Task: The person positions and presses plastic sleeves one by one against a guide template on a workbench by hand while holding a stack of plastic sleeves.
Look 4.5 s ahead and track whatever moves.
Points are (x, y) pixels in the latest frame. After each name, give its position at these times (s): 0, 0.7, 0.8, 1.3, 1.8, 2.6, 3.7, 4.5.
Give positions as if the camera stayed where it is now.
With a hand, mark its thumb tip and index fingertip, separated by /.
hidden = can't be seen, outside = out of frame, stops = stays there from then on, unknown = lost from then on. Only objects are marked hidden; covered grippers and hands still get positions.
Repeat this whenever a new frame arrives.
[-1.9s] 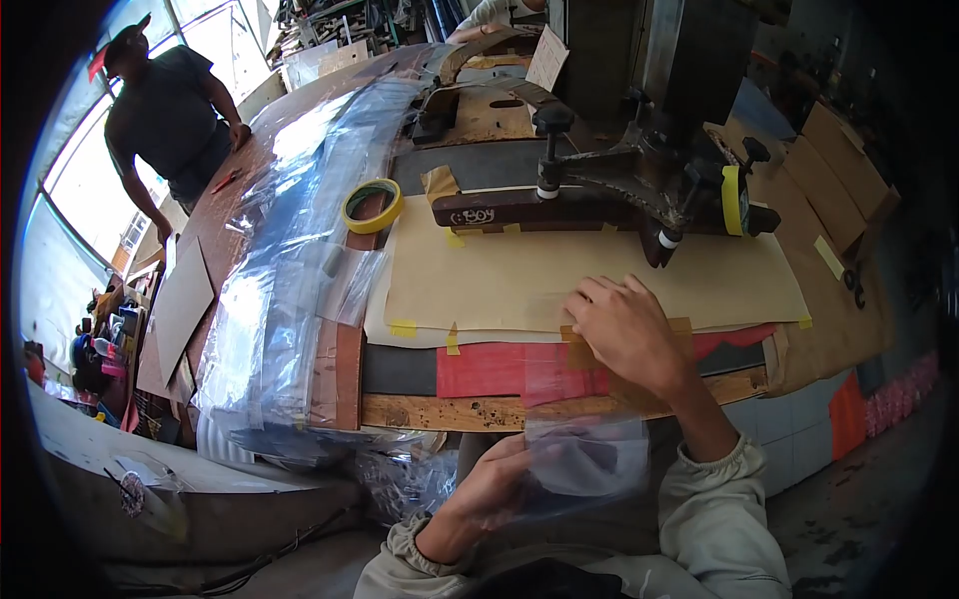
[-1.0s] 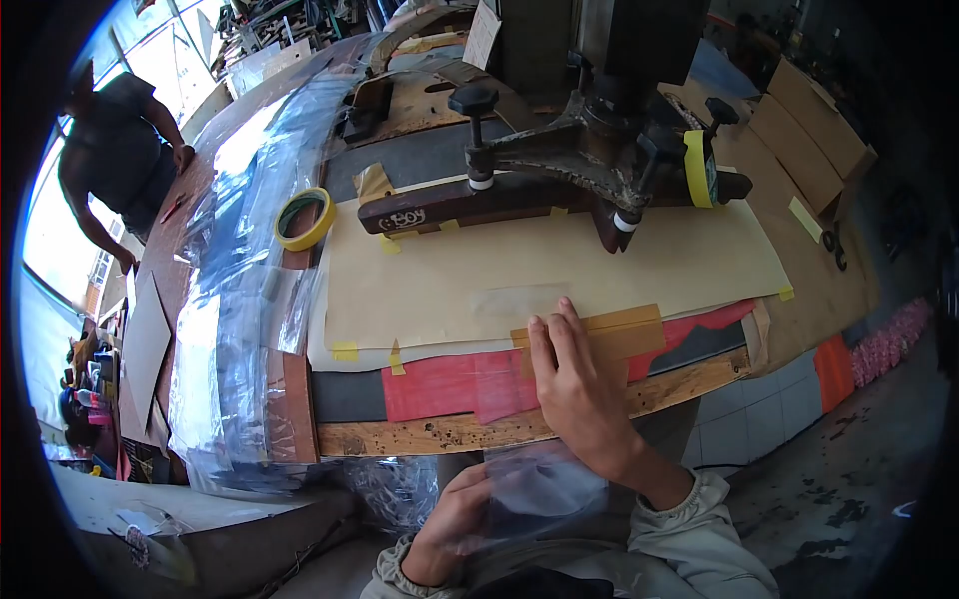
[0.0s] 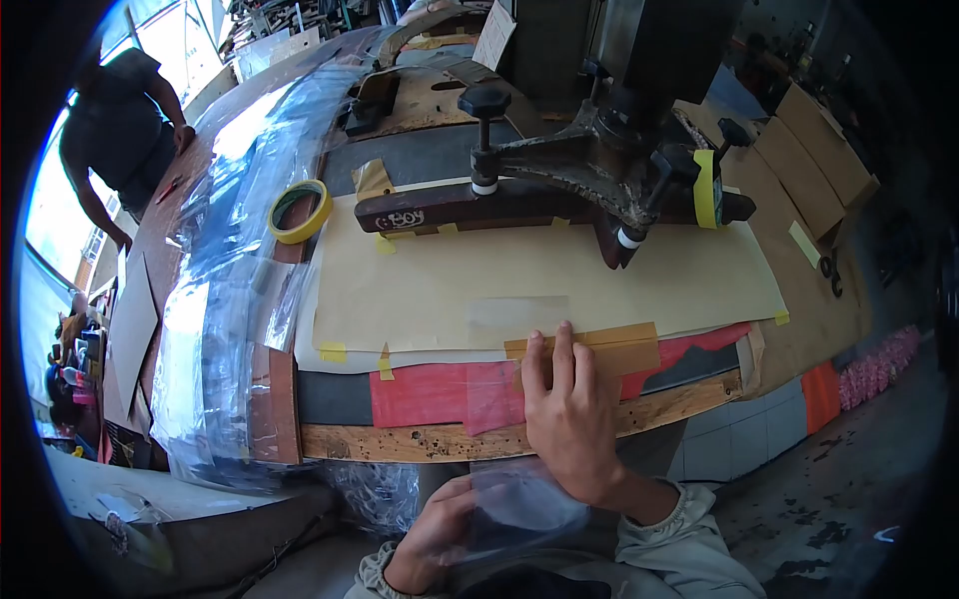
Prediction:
stack of clear plastic sleeves: (524, 506) (523, 507) (524, 506) (522, 507) (536, 489) (531, 435) (526, 429) (522, 422)
single clear plastic sleeve: (518, 370) (520, 369) (520, 370) (527, 370) (541, 356) (524, 308) (521, 303) (515, 300)
left hand: (477, 496)/(513, 479) (489, 492)/(516, 471) (485, 507)/(508, 479) (480, 521)/(483, 505) (500, 469)/(518, 448) (500, 390)/(521, 375) (495, 388)/(517, 374) (495, 375)/(522, 367)
right hand: (542, 380)/(545, 339) (542, 379)/(546, 340) (544, 380)/(548, 342) (547, 376)/(552, 342) (551, 350)/(552, 324) (538, 281)/(537, 270) (535, 271)/(535, 256) (537, 288)/(513, 254)

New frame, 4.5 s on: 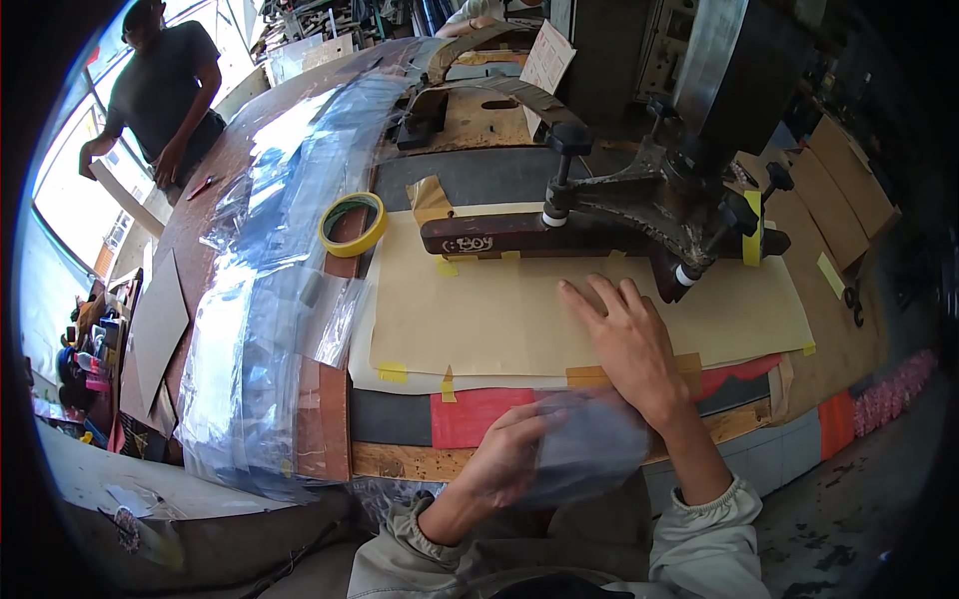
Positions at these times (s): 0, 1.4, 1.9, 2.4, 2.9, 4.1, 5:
stack of clear plastic sleeves: (584, 446) (585, 433) stops
left hand: (564, 402)/(584, 395) (574, 422)/(569, 383) (561, 405)/(573, 400) (569, 435)/(574, 392) (555, 394)/(572, 393) stops

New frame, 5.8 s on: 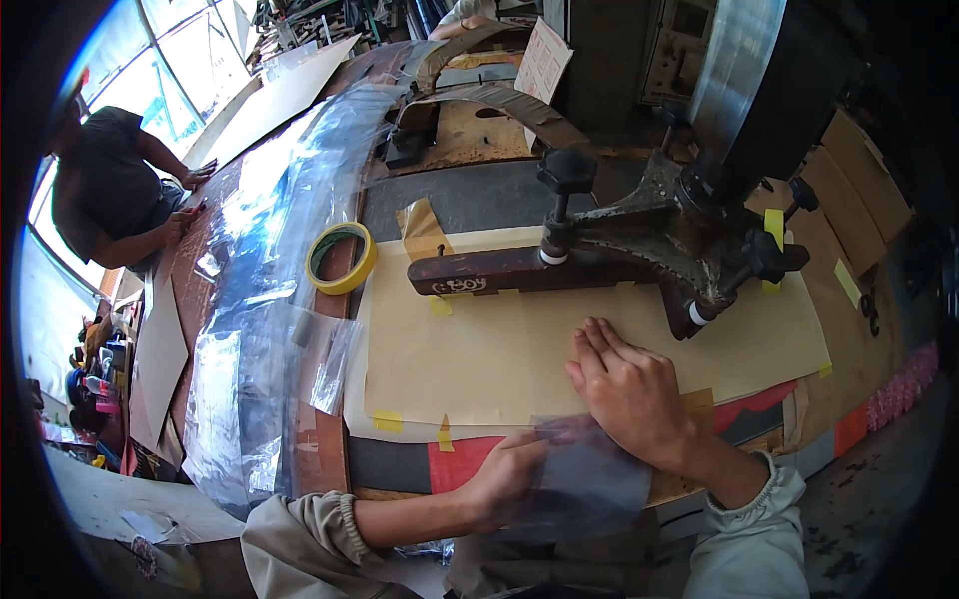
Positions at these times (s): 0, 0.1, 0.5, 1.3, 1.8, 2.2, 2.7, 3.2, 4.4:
stack of clear plastic sleeves: (584, 476) (585, 477) (584, 476) (585, 474) (585, 475) (585, 476) (583, 481) (583, 484) (587, 497)
single clear plastic sleeve: (571, 359) (571, 360) (571, 360) (572, 359) (573, 360) (572, 360) (573, 360) (570, 363) (566, 381)
left hand: (572, 495)/(570, 436) (570, 494)/(567, 437) (577, 467)/(569, 433) (561, 439)/(574, 430) (582, 463)/(572, 435) (581, 467)/(577, 430) (575, 489)/(580, 430) (569, 445)/(581, 434) (577, 466)/(599, 460)

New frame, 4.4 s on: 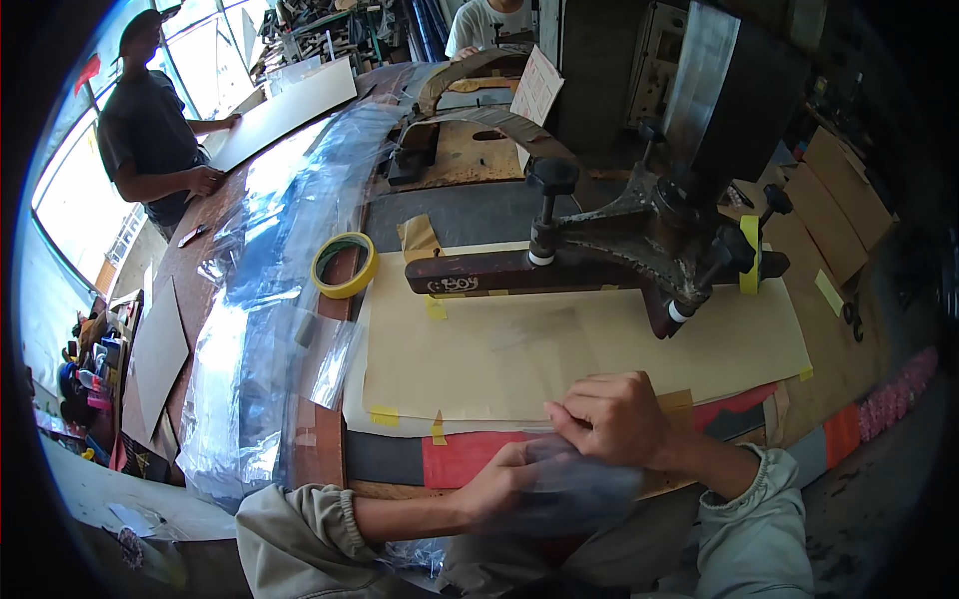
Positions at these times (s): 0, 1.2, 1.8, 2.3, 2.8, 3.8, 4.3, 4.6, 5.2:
stack of clear plastic sleeves: (572, 487) (585, 499) (585, 503) (579, 496) (581, 500) (592, 554) (580, 540) (584, 533) (584, 520)
single clear plastic sleeve: (551, 377) (606, 410) (663, 395) (707, 347) (715, 351) (670, 473) (606, 431) (594, 427) (584, 413)
left hand: (563, 456)/(583, 452) (572, 502)/(602, 479) (558, 511)/(597, 491) (544, 497)/(571, 466) (549, 496)/(574, 467) (582, 545)/(612, 438) (584, 526)/(599, 437) (569, 544)/(595, 495) (574, 532)/(611, 500)
right hand: (559, 412)/(572, 414) (588, 392)/(579, 352) (658, 342)/(652, 334) (677, 318)/(676, 310) (678, 317)/(679, 307) (691, 379)/(696, 376) (642, 429)/(631, 403) (568, 395)/(575, 362) (562, 382)/(570, 336)

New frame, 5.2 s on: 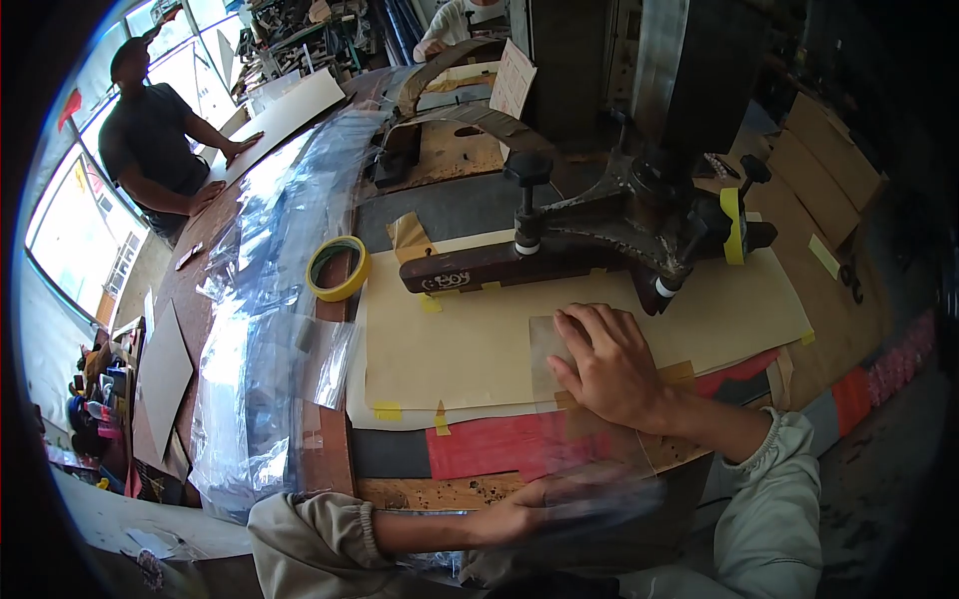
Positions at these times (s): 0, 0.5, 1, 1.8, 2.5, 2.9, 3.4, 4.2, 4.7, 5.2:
right hand: (560, 363)/(563, 316) (561, 363)/(558, 316) (563, 361)/(561, 325) (556, 363)/(551, 326) (553, 359)/(550, 329) (552, 356)/(545, 319) (557, 356)/(536, 321) (558, 357)/(536, 326) stops

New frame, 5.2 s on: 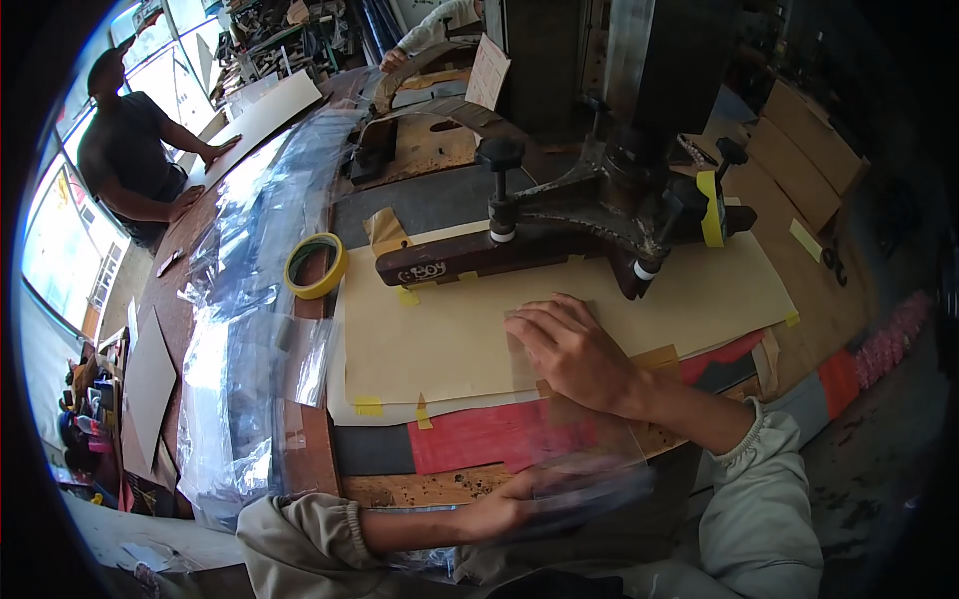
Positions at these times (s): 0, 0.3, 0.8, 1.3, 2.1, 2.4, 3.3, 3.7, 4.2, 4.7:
right hand: (534, 349)/(516, 320) (538, 347)/(523, 308) (536, 349)/(523, 315) (541, 349)/(529, 323) (537, 351)/(557, 321) (534, 354)/(560, 321) (530, 359)/(552, 333) (527, 359)/(553, 343) (527, 360)/(548, 340) (527, 359)/(544, 338)

